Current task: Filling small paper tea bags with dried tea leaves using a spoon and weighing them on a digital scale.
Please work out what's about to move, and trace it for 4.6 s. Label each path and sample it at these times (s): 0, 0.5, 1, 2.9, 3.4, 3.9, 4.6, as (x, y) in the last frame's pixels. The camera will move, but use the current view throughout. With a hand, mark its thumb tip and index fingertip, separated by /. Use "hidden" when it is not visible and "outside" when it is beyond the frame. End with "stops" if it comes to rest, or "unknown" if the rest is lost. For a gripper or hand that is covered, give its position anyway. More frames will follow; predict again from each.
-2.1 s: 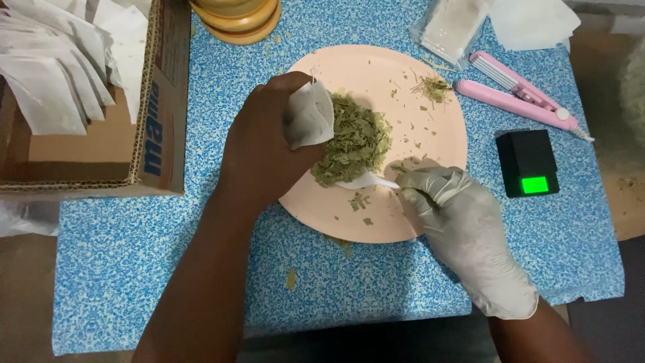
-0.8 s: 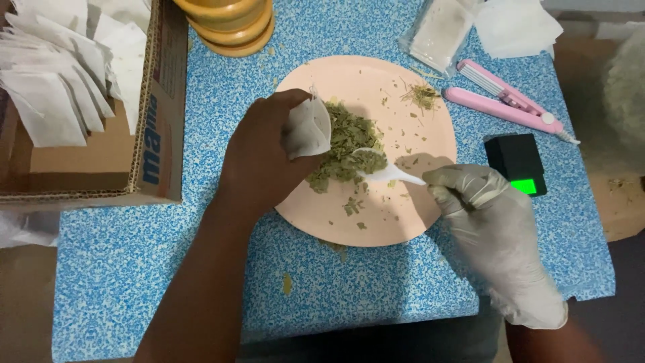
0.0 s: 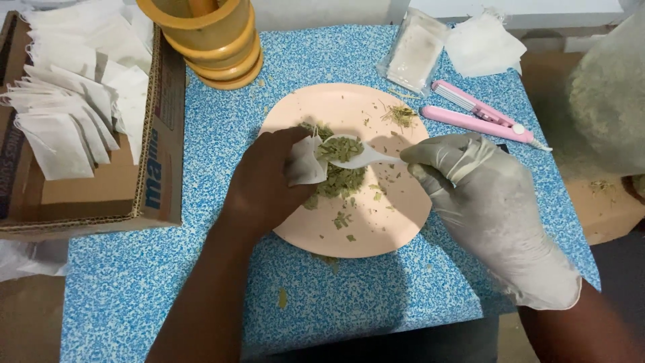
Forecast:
white paper tea bag: (305, 161) (312, 165) (316, 162) (306, 157) (306, 156) (299, 153) (280, 145)
white plastic spoon: (370, 154) (360, 159) (334, 151) (324, 162) (344, 148) (380, 138) (396, 199)
left hand: (310, 185)/(308, 130) (315, 191)/(314, 137) (321, 190)/(307, 135) (313, 180)/(302, 127) (313, 182)/(303, 125) (311, 176)/(294, 124) (295, 163)/(275, 115)
right hand: (419, 168)/(408, 154) (413, 149)/(393, 147) (398, 95)/(406, 144) (423, 163)/(409, 179) (455, 117)/(443, 107) (467, 187)/(404, 138) (435, 205)/(427, 190)

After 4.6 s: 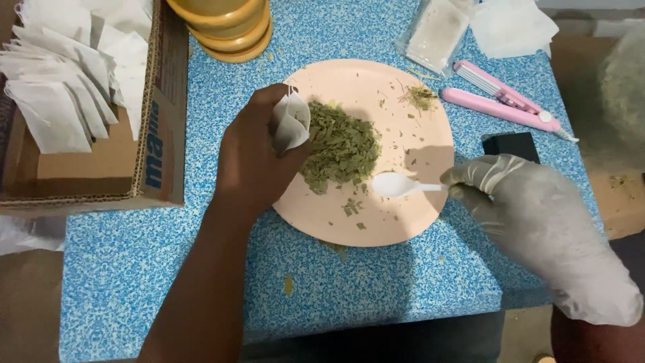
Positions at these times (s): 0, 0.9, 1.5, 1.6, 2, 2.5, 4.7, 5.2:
white paper tea bag: (291, 123) (295, 124) (296, 126) (297, 127) (306, 131) (317, 141) (347, 126) (346, 135)
white plastic spoon: (411, 186) (390, 175) (426, 150) (435, 145) (441, 140) (406, 142) (386, 92) (394, 95)
left hand: (307, 143)/(287, 90) (310, 144)/(294, 94) (308, 145)/(295, 95) (309, 146)/(296, 96) (318, 156)/(305, 102) (327, 166)/(319, 107) (336, 162)/(329, 103) (343, 171)/(341, 129)
right hand: (454, 193)/(446, 177) (435, 190)/(426, 179) (472, 170)/(466, 157) (482, 164)/(476, 152) (489, 157)/(484, 144) (459, 150)/(455, 147) (363, 48)/(353, 41) (433, 63)/(410, 60)

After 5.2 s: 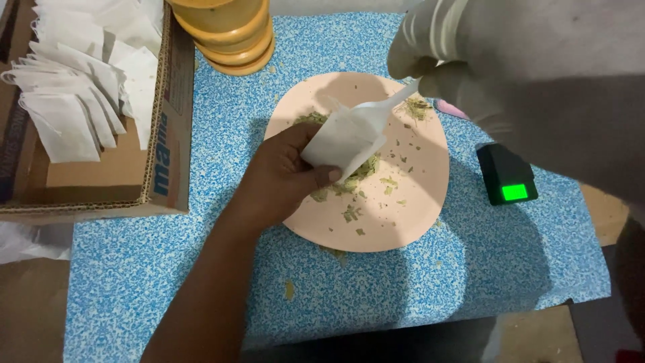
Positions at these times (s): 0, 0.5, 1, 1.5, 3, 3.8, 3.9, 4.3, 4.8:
white paper tea bag: (344, 142) (340, 146) (336, 146) (328, 140) (284, 114) stops
white plastic spoon: (388, 105) (379, 111) (373, 116) (375, 113) (386, 194) stops
left hand: (341, 176)/(339, 137) (347, 183)/(344, 137) (347, 176)/(342, 137) (337, 167)/(329, 129) (294, 131)/(282, 109) (297, 133)/(284, 109) stops
right hand: (423, 75)/(403, 72) (403, 89)/(383, 67) (390, 102)/(383, 94) (417, 85)/(397, 74) (388, 145)/(378, 143) (381, 144)/(379, 142) (381, 145)/(375, 146) (395, 121)/(392, 122) (423, 95)/(411, 97)

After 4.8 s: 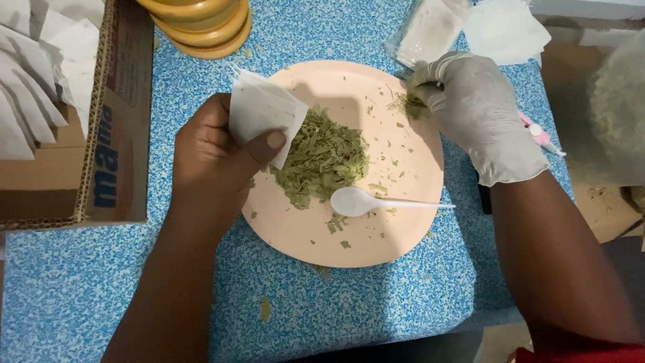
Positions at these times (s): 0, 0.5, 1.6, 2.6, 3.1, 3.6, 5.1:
left hand: (279, 137)/(266, 106) (274, 131)/(262, 110) (264, 128)/(262, 108) stops
right hand: (421, 91)/(407, 91) (414, 158)/(405, 166) (383, 165)/(381, 167) (397, 162)/(378, 162) (396, 153)/(385, 143) (396, 161)/(386, 155) (429, 140)/(423, 118)

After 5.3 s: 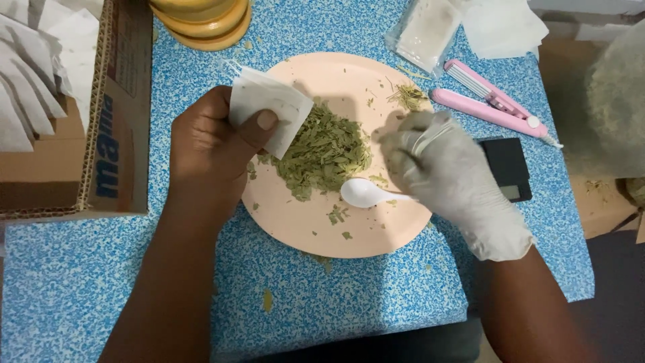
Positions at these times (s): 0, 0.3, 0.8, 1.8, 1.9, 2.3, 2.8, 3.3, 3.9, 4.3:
right hand: (394, 135)/(388, 124) (373, 170)/(352, 156) (347, 189)/(335, 171) (350, 177)/(329, 177) (347, 173)/(324, 171) (301, 182)/(291, 163) (309, 169)/(299, 161) (326, 169)/(311, 154) (424, 89)/(415, 83) (427, 92)/(416, 74)

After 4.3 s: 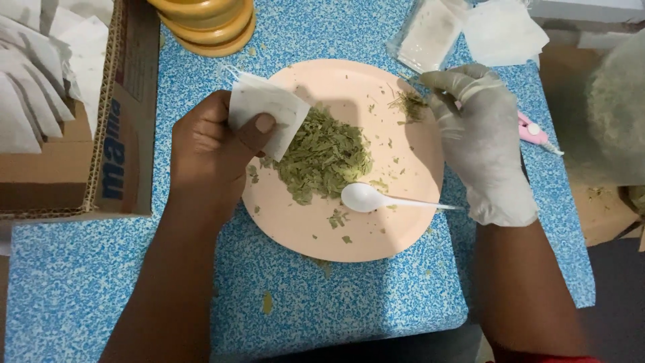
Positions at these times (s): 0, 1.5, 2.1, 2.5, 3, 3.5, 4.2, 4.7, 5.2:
right hand: (429, 97)/(417, 80) (355, 172)/(335, 160) (362, 157)/(338, 163) (392, 127)/(377, 142) (438, 96)/(422, 87) (399, 121)/(379, 108) (308, 179)/(298, 167) (334, 166)/(324, 121) (359, 168)/(330, 170)

